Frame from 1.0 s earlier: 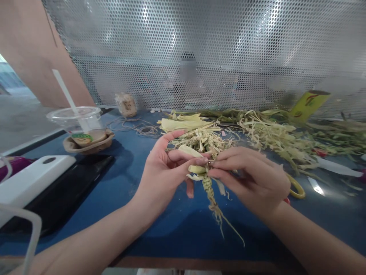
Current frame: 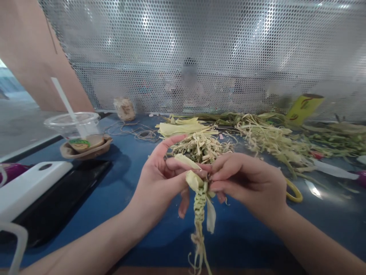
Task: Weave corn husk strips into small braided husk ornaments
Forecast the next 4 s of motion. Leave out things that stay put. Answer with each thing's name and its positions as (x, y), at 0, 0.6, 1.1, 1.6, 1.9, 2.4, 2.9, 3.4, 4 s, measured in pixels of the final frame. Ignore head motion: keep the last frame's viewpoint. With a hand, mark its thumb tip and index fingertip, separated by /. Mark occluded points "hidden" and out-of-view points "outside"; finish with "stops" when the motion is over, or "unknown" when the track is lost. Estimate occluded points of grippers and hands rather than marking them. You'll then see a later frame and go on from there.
braided corn husk ornament: (201, 196) (203, 202) (204, 189) (215, 191) (216, 197) (213, 195) (210, 187) (202, 183) (209, 189)
left hand: (202, 174)/(184, 137) (207, 177)/(189, 136) (206, 171)/(178, 132) (211, 176)/(163, 126) (210, 179)/(159, 126) (212, 178)/(152, 116) (202, 174)/(183, 126) (198, 165)/(182, 143) (210, 171)/(197, 143)
right hand: (208, 186)/(219, 189) (212, 192)/(224, 189) (217, 172)/(215, 177) (226, 183)/(218, 185) (250, 214)/(217, 203) (246, 203)/(218, 196) (230, 180)/(216, 180) (220, 189)/(211, 198) (209, 193)/(207, 185)

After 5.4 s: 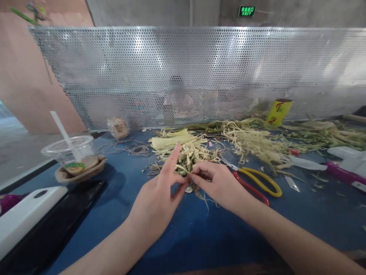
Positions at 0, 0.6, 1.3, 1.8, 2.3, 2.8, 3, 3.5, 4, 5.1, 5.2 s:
braided corn husk ornament: (194, 186) (191, 179) (192, 182) (196, 179) (194, 174) (192, 175) (191, 177) (193, 174) (192, 182) stops
left hand: (181, 183)/(179, 145) (177, 180)/(171, 141) (176, 179)/(169, 151) (187, 179)/(156, 143) (190, 174)/(161, 149) (192, 174)/(157, 148) (193, 177)/(157, 146) (188, 170)/(157, 146) (192, 181)/(170, 149) unknown
right hand: (190, 176)/(192, 184) (192, 170)/(196, 182) (191, 169)/(199, 181) (195, 167)/(197, 178) (198, 165)/(202, 175) (194, 168)/(198, 179) (194, 170)/(197, 179) (194, 165)/(198, 173) (190, 172)/(195, 180) (190, 175)/(193, 179) (190, 175)/(193, 179)

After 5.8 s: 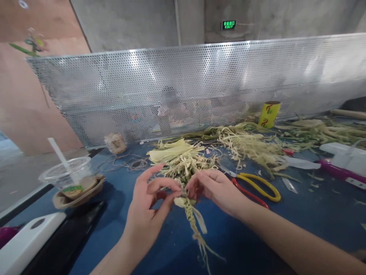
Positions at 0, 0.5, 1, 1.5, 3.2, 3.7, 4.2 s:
braided corn husk ornament: (188, 208) (189, 221) (182, 214) (196, 187) (195, 218) (191, 201) (191, 197)
left hand: (173, 190)/(165, 169) (187, 195)/(171, 162) (187, 191)/(174, 156) (194, 193)/(197, 173) unknown
right hand: (189, 178)/(187, 191) (189, 208)/(187, 202) (186, 208)/(184, 202) (192, 179)/(194, 183) (197, 217)/(198, 214) (195, 210)/(199, 208) (191, 198)/(192, 196)

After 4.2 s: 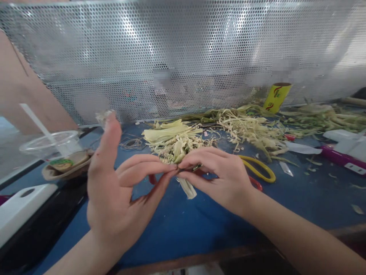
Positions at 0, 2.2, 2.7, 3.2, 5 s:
braided corn husk ornament: (180, 171) (175, 172) (183, 188) (175, 185) (175, 187)
left hand: (171, 175)/(169, 163) (170, 175)/(114, 121) (180, 182)/(149, 135) (177, 182)/(161, 140) unknown
right hand: (181, 172)/(182, 170) (183, 170)/(182, 177) (184, 177)/(178, 180) (181, 179)/(180, 182) (180, 179)/(171, 175)

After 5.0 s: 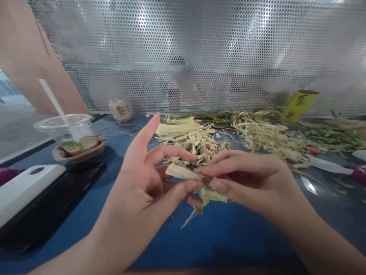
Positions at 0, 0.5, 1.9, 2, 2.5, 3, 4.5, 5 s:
braided corn husk ornament: (204, 192) (202, 206) (196, 189) (197, 189) (197, 182) (194, 175) (198, 168) (202, 175)
right hand: (209, 183)/(201, 176) (207, 194)/(200, 181) (205, 177)/(202, 181) (205, 176)/(202, 181) (196, 171)/(198, 173) (197, 165)/(195, 159) (206, 162)/(205, 168) (210, 168)/(207, 174)

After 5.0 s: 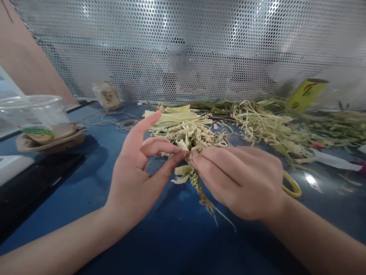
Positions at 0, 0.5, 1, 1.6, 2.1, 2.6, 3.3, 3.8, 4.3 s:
braided corn husk ornament: (190, 173) (182, 184) (189, 191) hidden (207, 239) (207, 244) (210, 242) (210, 228) (194, 222)
left hand: (187, 154)/(161, 112) (181, 157)/(164, 128) (182, 164)/(162, 122) (205, 269)/(179, 118) (203, 234)/(186, 100) unknown
right hand: (200, 165)/(197, 172) (190, 173)/(184, 177) (183, 175)/(193, 177) unknown

